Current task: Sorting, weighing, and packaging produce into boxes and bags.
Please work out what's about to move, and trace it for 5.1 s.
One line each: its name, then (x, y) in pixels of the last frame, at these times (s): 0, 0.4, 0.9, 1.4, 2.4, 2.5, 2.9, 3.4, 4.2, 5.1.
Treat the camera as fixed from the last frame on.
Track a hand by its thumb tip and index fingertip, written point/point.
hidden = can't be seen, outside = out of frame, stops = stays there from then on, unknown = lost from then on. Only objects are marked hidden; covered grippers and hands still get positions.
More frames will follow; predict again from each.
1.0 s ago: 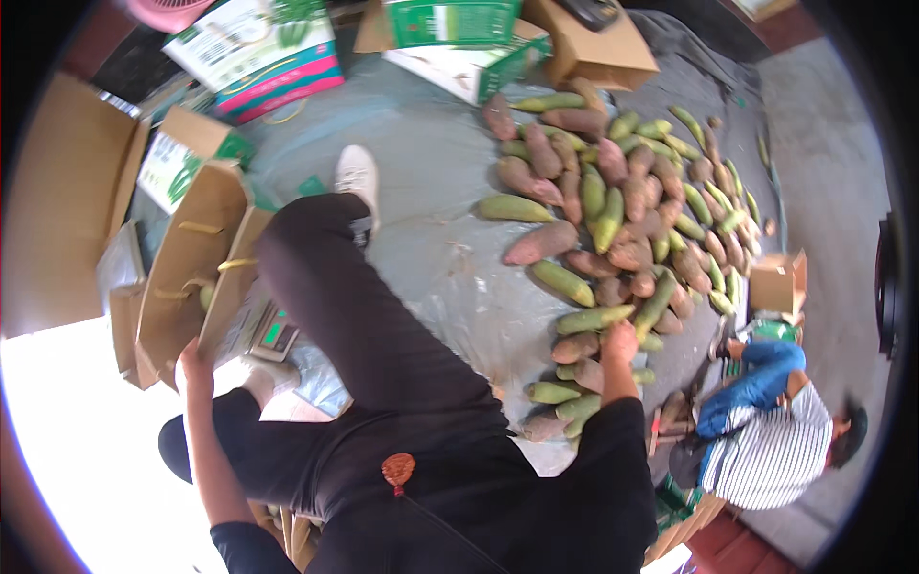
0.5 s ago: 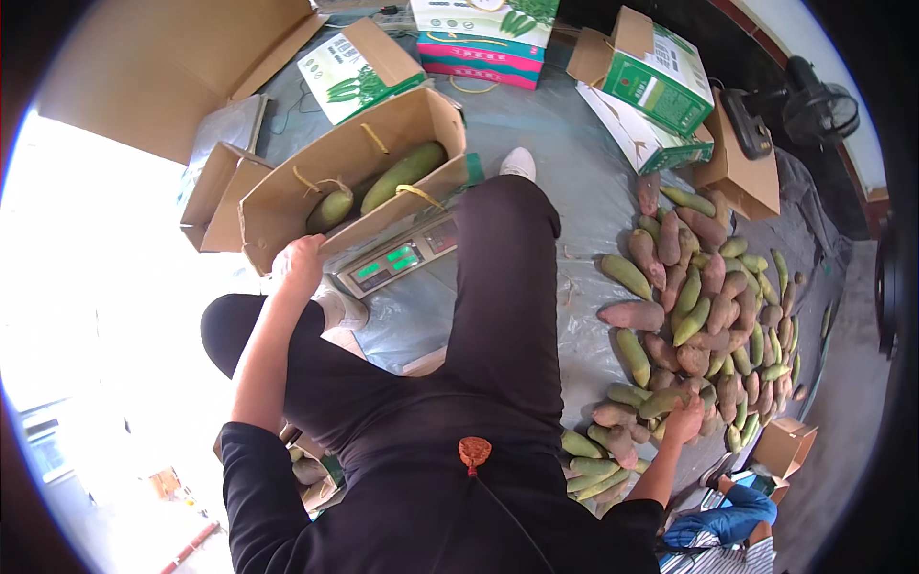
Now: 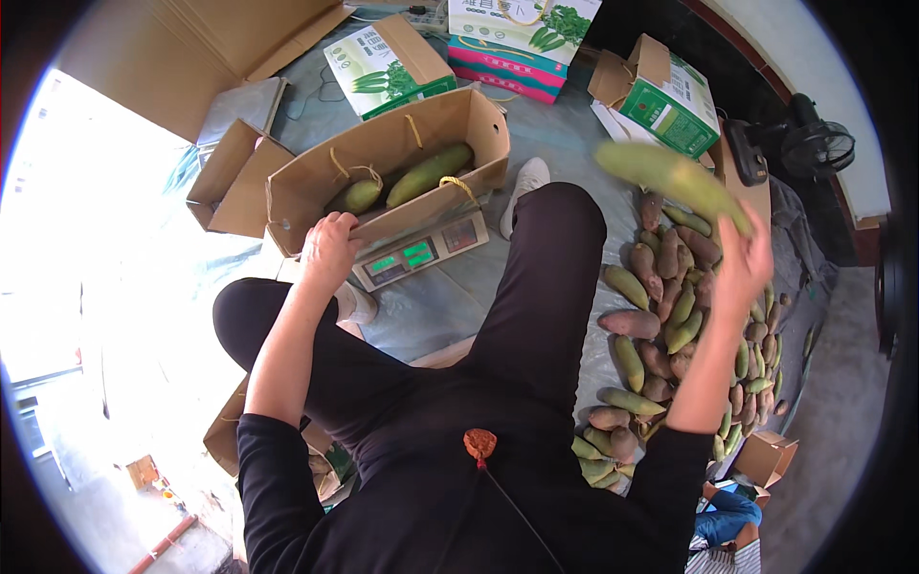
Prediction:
large long green radish: (672, 178) (384, 151) (344, 207) stops
left hand: (357, 243)/(354, 227) (356, 239)/(355, 226) (358, 237)/(355, 218) (360, 225)/(353, 205) (348, 206)/(347, 199) (343, 207)/(341, 201) (350, 210)/(347, 205) (332, 205)/(335, 198) (342, 215)/(341, 206) (374, 230)/(372, 214)
right hand: (725, 217)/(738, 198) (422, 141)/(429, 120) (649, 254)/(653, 243) (563, 391)/(563, 389) (552, 378)/(550, 376) (550, 379)/(550, 378) (554, 378)/(552, 376) (545, 378)/(544, 376) (573, 417)/(569, 414) (571, 386)/(564, 383)

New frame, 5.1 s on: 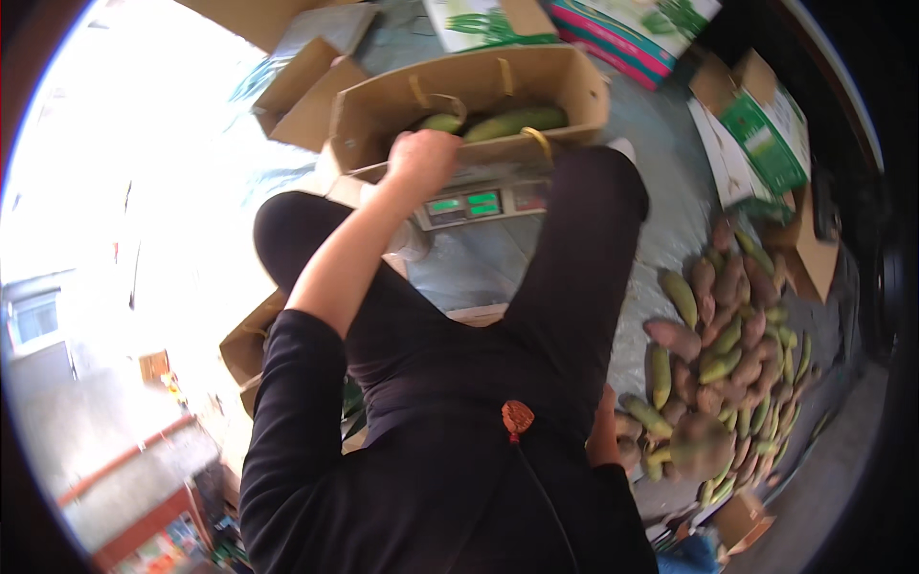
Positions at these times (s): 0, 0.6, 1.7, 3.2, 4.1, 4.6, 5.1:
left hand: (452, 167)/(454, 151) (457, 160)/(455, 136) (341, 344)/(333, 356) (441, 159)/(443, 151) (443, 160)/(440, 148) (435, 161)/(434, 147) (425, 160)/(419, 148)
right hand: (598, 385)/(593, 380) (594, 305)/(586, 304) (595, 318)/(587, 320) (615, 348)/(607, 349) (604, 346)/(602, 343) (606, 348)/(607, 344) (656, 323)/(664, 319)

